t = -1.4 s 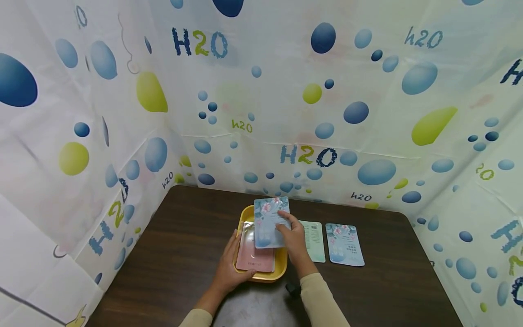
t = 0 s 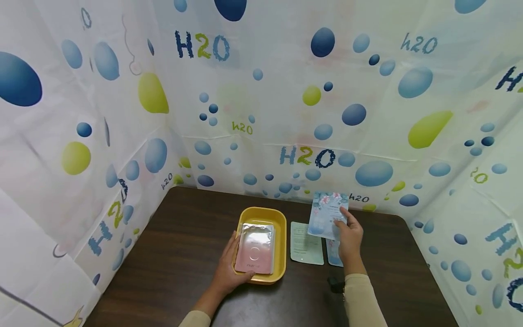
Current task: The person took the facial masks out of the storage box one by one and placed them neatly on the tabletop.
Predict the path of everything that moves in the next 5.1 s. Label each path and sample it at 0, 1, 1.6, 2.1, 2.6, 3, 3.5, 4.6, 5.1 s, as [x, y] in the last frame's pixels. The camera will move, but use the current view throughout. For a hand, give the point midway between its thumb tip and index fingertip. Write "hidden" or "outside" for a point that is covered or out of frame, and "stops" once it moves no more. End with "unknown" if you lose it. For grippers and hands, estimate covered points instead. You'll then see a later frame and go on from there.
blue floral facial mask packet: [328, 215] [367, 229] [379, 252] [382, 253] [378, 252] stops
right hand: [332, 213] [372, 230] [385, 248] [383, 255] [374, 251] [365, 254] [365, 253] [377, 247] [373, 238]

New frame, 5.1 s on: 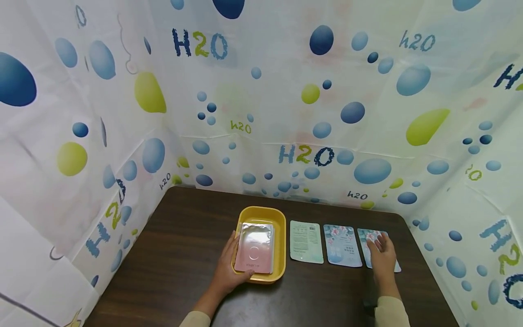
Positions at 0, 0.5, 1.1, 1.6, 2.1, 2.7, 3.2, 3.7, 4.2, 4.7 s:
right hand: [372, 235] [363, 228] [349, 217] [331, 214] [311, 212] [291, 215] [275, 223] [266, 232] [265, 231] [259, 233]

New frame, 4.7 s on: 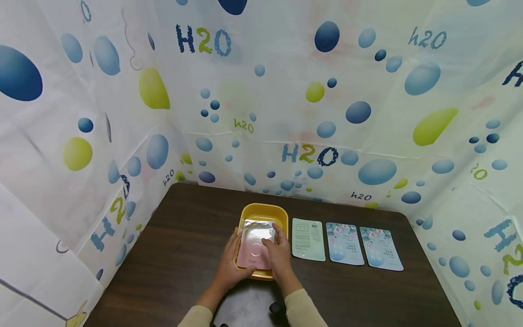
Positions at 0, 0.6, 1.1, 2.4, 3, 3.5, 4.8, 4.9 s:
pink and silver facial mask packet: [257, 244] [255, 243] [258, 246] [259, 244] [261, 243] [265, 241] [288, 239] [289, 238]
right hand: [262, 231] [262, 231] [260, 232] [260, 229] [264, 225] [270, 223] [295, 220] [296, 220]

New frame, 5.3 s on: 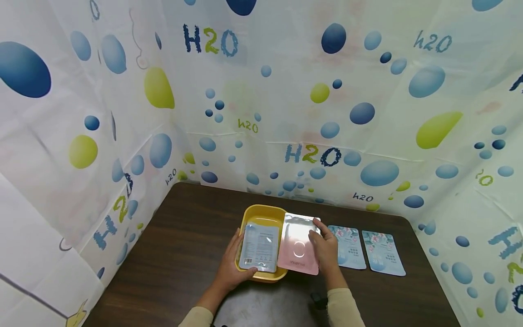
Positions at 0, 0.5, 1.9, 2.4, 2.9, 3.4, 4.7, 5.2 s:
pink and silver facial mask packet: [300, 243] [306, 249] [313, 270] [313, 274] [311, 282] [312, 286] [311, 294] [310, 293]
right hand: [306, 224] [312, 230] [315, 246] [319, 251] [316, 262] [316, 265] [320, 264] [326, 256]

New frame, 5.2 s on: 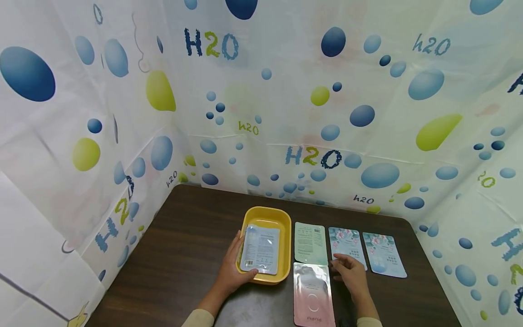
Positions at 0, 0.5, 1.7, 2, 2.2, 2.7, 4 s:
right hand: [327, 258] [327, 246] [308, 221] [300, 219] [294, 219] [283, 223] [267, 232]

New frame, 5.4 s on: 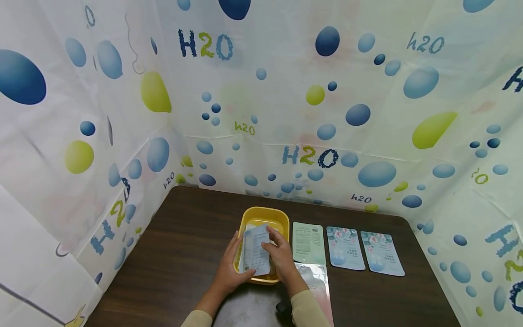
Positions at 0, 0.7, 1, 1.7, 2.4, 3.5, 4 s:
light blue facial mask packet with barcode: [257, 251] [260, 253] [260, 252] [272, 249] [283, 244] [306, 241] [316, 242]
right hand: [258, 234] [255, 236] [260, 233] [276, 229] [288, 225] [311, 223] [323, 223]

